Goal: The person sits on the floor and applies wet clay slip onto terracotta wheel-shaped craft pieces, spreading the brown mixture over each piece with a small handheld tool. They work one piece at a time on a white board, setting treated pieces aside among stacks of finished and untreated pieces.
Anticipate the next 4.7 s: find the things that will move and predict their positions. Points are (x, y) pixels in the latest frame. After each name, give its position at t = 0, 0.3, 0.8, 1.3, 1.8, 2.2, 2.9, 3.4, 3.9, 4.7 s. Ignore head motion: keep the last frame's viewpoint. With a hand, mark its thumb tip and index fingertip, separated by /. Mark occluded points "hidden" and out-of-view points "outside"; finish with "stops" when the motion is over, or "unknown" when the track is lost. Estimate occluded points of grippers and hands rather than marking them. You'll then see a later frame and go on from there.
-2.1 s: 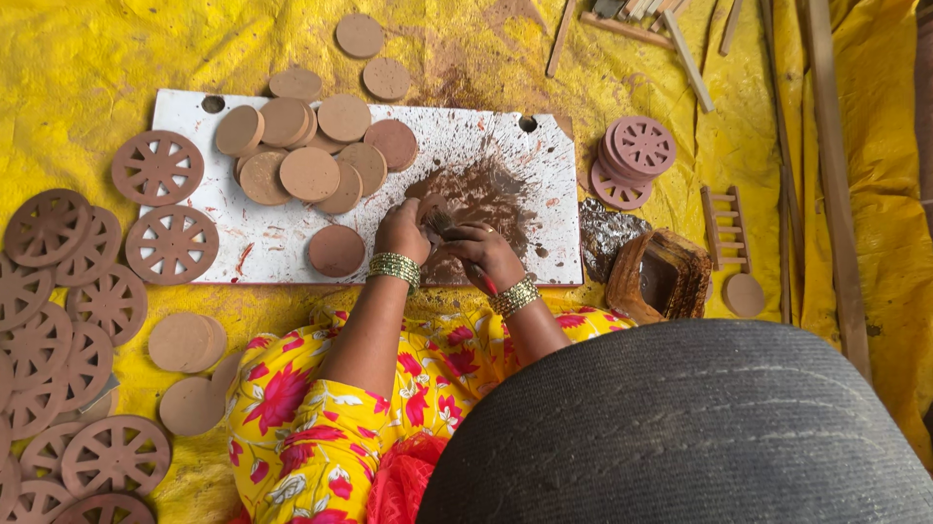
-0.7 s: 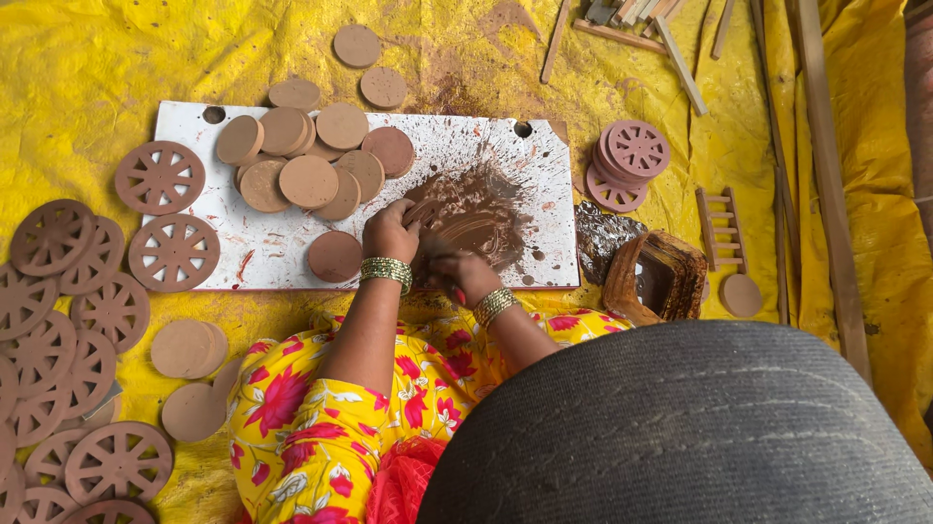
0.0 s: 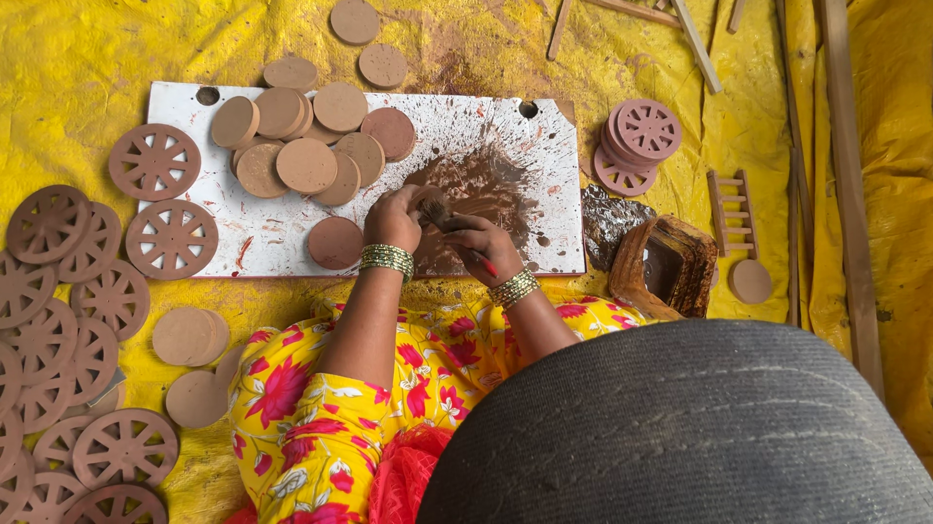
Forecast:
small spoked terracotta wheel: (426, 202) (434, 204) (437, 205) (437, 200) (430, 208) (411, 207) (430, 217) (404, 217) (409, 210) (422, 206)
red-handled paintbrush: (464, 240) (466, 237) (468, 236) (472, 235) (485, 234) (472, 237) (469, 246) (468, 246) (460, 244) (488, 228)
left hand: (415, 213)/(417, 188) (420, 213)/(423, 189) (424, 213)/(429, 188) (426, 210)/(429, 187) (428, 215)/(436, 200) (411, 240)/(396, 195) (426, 244)/(394, 204) (381, 207)/(377, 199) (393, 209)/(370, 190) (419, 214)/(411, 190)
right hand: (452, 246)/(447, 239) (454, 243)/(449, 236) (456, 242)/(453, 232) (459, 238)/(456, 231) (483, 225)/(478, 215) (472, 241)/(465, 232) (460, 244)/(455, 236) (463, 247)/(461, 238) (453, 246)/(454, 233) (480, 226)/(479, 216)

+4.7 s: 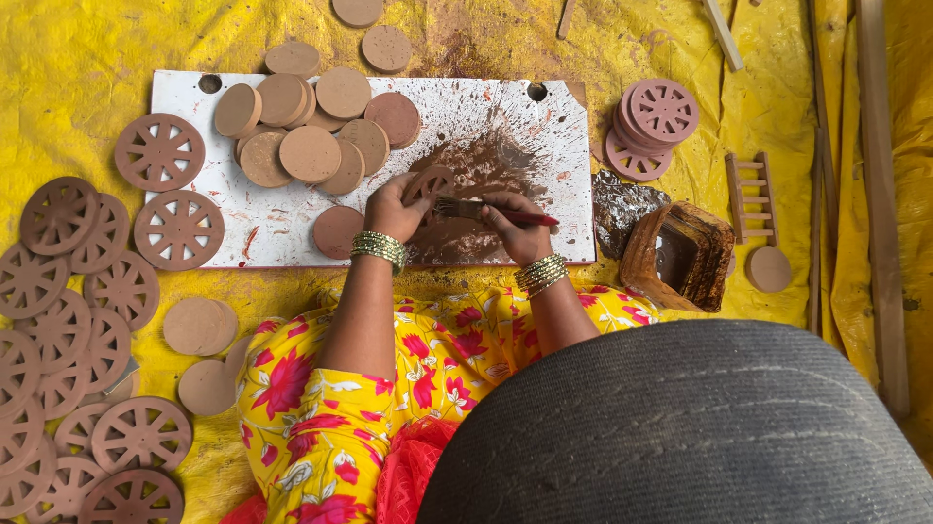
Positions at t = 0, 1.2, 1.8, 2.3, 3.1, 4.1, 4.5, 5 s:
red-handled paintbrush: (496, 213) (465, 221) (466, 220) (474, 217) (466, 231) (474, 216) stops
left hand: (425, 199)/(417, 175) (411, 189)/(413, 171) (420, 193)/(424, 174) (417, 192)/(423, 174) (402, 178)/(400, 168) (419, 193)/(418, 179) stops
right hand: (487, 211)/(486, 200) (458, 217)/(458, 204) (456, 216)/(457, 200) (463, 215)/(462, 198) (463, 238)/(453, 225) (464, 212)/(464, 197) stops

